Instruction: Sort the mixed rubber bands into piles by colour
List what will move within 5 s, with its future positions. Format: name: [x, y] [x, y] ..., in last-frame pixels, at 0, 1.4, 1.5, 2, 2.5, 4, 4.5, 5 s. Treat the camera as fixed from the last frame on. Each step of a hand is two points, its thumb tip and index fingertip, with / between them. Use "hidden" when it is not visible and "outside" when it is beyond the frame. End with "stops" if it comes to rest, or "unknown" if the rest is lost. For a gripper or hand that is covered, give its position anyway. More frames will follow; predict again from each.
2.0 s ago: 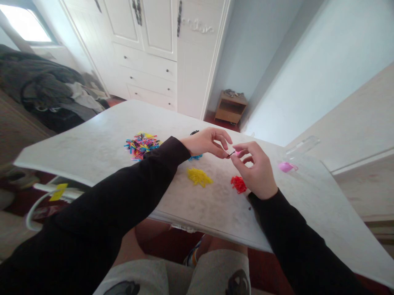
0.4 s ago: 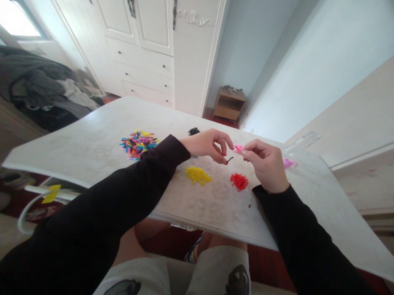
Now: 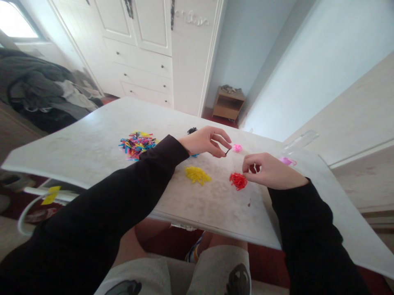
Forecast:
black rubber band: [227, 152] hidden hidden hidden hidden [199, 123] hidden hidden
left hand: [226, 158]/[229, 145] [230, 145]/[227, 136] [229, 144]/[227, 136] [229, 143]/[226, 136] [227, 141]/[226, 134] [199, 123]/[200, 127] [196, 125]/[200, 125] [196, 125]/[200, 126]
right hand: [245, 175]/[247, 179] [222, 173]/[213, 150] [222, 170]/[213, 150] [224, 165]/[218, 149] [222, 165]/[217, 146] [245, 148]/[242, 145] [243, 151]/[242, 150] [243, 153]/[242, 154]

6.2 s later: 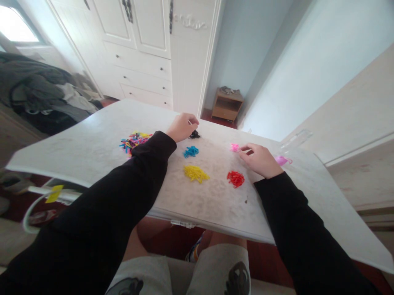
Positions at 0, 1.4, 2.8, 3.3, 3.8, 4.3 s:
red rubber band: hidden hidden hidden [149, 130] [177, 129] [236, 141]
yellow rubber band: hidden hidden hidden [148, 131] [174, 131] [233, 143]
left hand: [195, 125]/[198, 127] [191, 126]/[196, 127] [152, 136]/[150, 137] [154, 128]/[150, 127] [181, 128]/[172, 123] [239, 142]/[231, 137]
right hand: [239, 153]/[239, 152] [242, 154]/[238, 156] [239, 153]/[239, 157] [238, 152]/[239, 157] [237, 151]/[238, 156] [234, 147]/[235, 144]

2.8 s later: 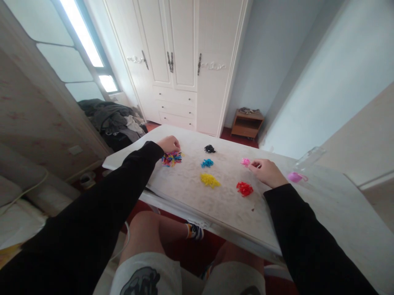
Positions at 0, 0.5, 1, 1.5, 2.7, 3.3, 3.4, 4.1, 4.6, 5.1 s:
red rubber band: hidden [178, 145] [197, 145] [243, 155] [242, 169] stops
yellow rubber band: hidden [177, 146] [195, 146] [241, 156] [232, 166] [215, 176] [215, 176] hidden hidden hidden
left hand: [179, 150]/[178, 151] [181, 144]/[179, 143] [200, 144]/[194, 141] [245, 156]/[239, 152] [234, 166]/[234, 157] [214, 176]/[225, 173] [213, 176]/[224, 173] [212, 176]/[226, 173] [214, 176]/[223, 171] [225, 170]/[223, 170]
right hand: [249, 166]/[250, 170] [248, 166]/[249, 170] [246, 164]/[248, 169] [241, 160]/[243, 158] [243, 163]/[243, 164] [243, 173]/[241, 174] [243, 173]/[241, 173] [242, 174]/[240, 173] [243, 174]/[239, 172] [243, 173]/[243, 173]

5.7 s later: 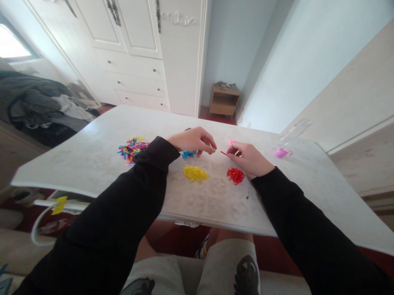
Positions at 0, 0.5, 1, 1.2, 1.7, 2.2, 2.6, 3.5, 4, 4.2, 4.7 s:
red rubber band: [224, 153] [223, 151] [223, 150] [223, 151] [227, 165] [227, 170] hidden hidden hidden hidden hidden
left hand: [216, 154]/[216, 153] [220, 152]/[220, 154] [222, 150]/[219, 154] [222, 151]/[219, 154] [221, 150]/[218, 152] [220, 150]/[218, 153] [221, 151]/[219, 153] [152, 122]/[151, 123] [136, 140]/[135, 141] [134, 139]/[134, 138] [131, 135]/[131, 133]
right hand: [230, 155]/[228, 157] [227, 154]/[226, 156] [226, 153]/[225, 155] [225, 153]/[224, 156] [232, 165]/[229, 168] [227, 167]/[226, 174] [224, 167]/[230, 175] [232, 145]/[232, 147] stops

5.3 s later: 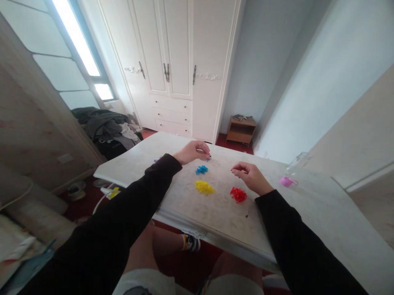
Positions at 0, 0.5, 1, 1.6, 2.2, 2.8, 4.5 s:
black rubber band: [209, 157] [225, 161] [212, 149] [208, 155] hidden hidden hidden
black rubber band: [209, 157] [225, 163] [225, 162] [227, 167] [224, 169] [222, 167] [209, 160]
left hand: [212, 159]/[207, 153] [225, 163]/[223, 158] [213, 150]/[210, 147] [208, 153]/[209, 153] [219, 162]/[222, 160] [220, 164]/[223, 166] [208, 165]/[204, 166]
right hand: [232, 170]/[232, 172] [228, 174]/[225, 169] [229, 171]/[226, 167] [230, 171]/[227, 169] [227, 173]/[225, 171] [227, 173]/[223, 170] unknown

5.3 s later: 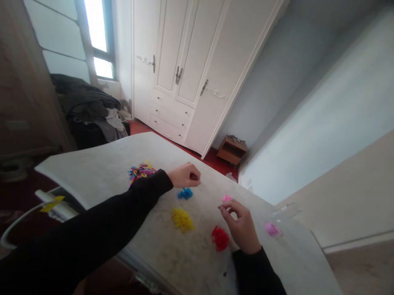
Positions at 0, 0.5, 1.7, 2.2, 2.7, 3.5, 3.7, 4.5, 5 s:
left hand: [199, 183]/[194, 186] [149, 161]/[145, 166] [138, 176]/[139, 171] [136, 172]/[138, 170] [141, 182]/[143, 177] [145, 179]/[148, 179] [146, 177]/[147, 178] [146, 173]/[142, 175] [146, 176]/[144, 175]
right hand: [221, 208]/[220, 213] [222, 208]/[221, 216] [221, 209]/[219, 214] [221, 209]/[219, 211] [224, 208]/[223, 209] [165, 281]/[162, 289] outside outside outside

